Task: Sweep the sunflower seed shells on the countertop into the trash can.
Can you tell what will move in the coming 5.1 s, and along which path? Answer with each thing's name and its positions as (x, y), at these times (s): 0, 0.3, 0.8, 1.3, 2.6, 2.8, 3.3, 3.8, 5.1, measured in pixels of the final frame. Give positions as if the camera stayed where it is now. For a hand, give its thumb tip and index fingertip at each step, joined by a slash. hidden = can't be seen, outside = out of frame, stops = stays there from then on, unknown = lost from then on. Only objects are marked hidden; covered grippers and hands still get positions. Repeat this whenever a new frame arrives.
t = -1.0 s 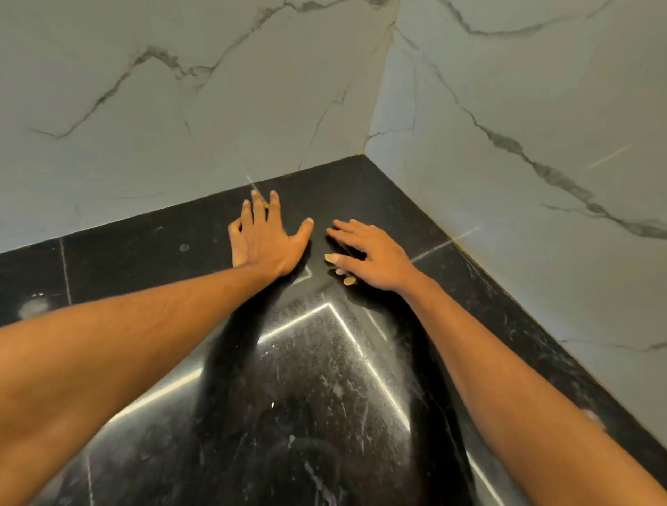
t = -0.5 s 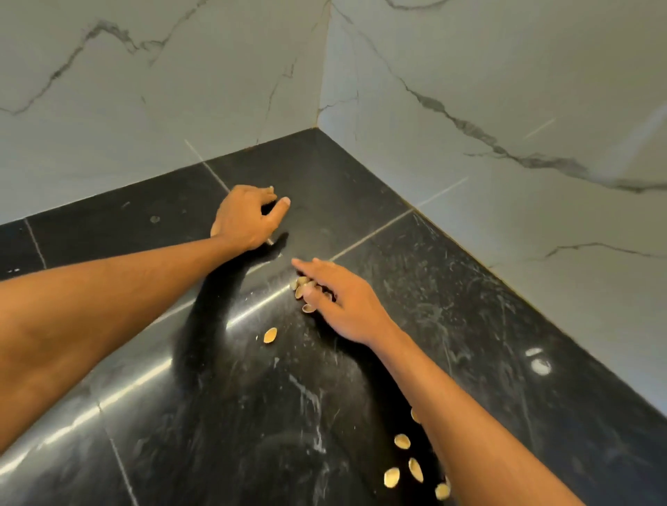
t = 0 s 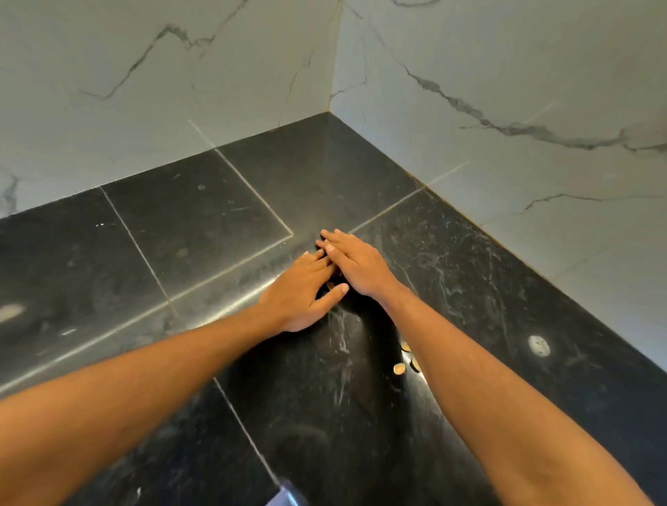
pile of tan seed shells: (336, 280) (375, 345) (398, 355) (350, 366) (374, 371) (375, 383) (381, 384) (378, 387) (370, 415)
left hand: (344, 284)/(345, 259) (373, 350)/(374, 314) (358, 344)/(353, 318) (319, 399)/(301, 354) (326, 397)/(305, 354) (343, 400)/(317, 351) (404, 405)/(384, 361) (386, 395)/(387, 389) (396, 418)/(389, 384)
right hand: (331, 247)/(319, 241) (364, 308)/(352, 293) (424, 352)/(444, 318) (334, 354)/(334, 345) (375, 344)/(387, 369) (428, 350)/(443, 365) (444, 360)/(443, 394) (427, 365)/(434, 396) (462, 368)/(466, 410)

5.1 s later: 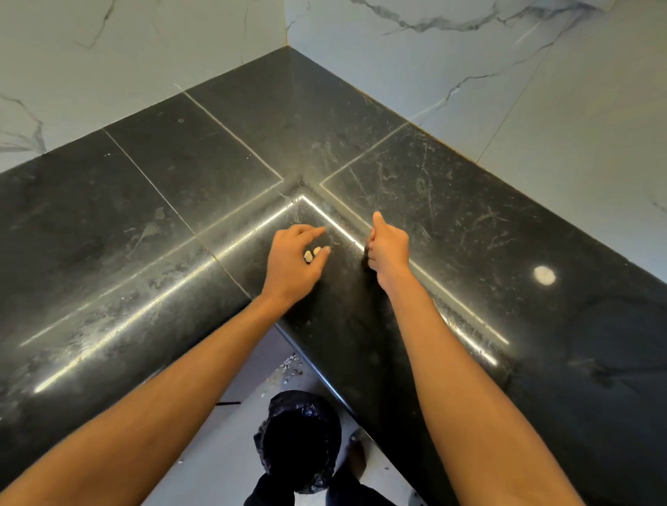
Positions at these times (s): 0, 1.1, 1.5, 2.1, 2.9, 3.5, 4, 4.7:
pile of tan seed shells: (312, 254) (305, 248) (306, 250) (300, 250) hidden hidden hidden outside
left hand: (326, 247)/(321, 229) (301, 254)/(309, 254) (292, 239)/(303, 237) (293, 233)/(302, 244) (308, 254)/(303, 256) (281, 263)/(283, 274) (243, 412)/(225, 417) outside
right hand: (377, 216)/(376, 240) (343, 237)/(353, 261) (344, 237)/(354, 260) (345, 237)/(354, 259) (345, 238)/(355, 261) (346, 242)/(355, 262) (318, 337)/(330, 357) (300, 496)/outside

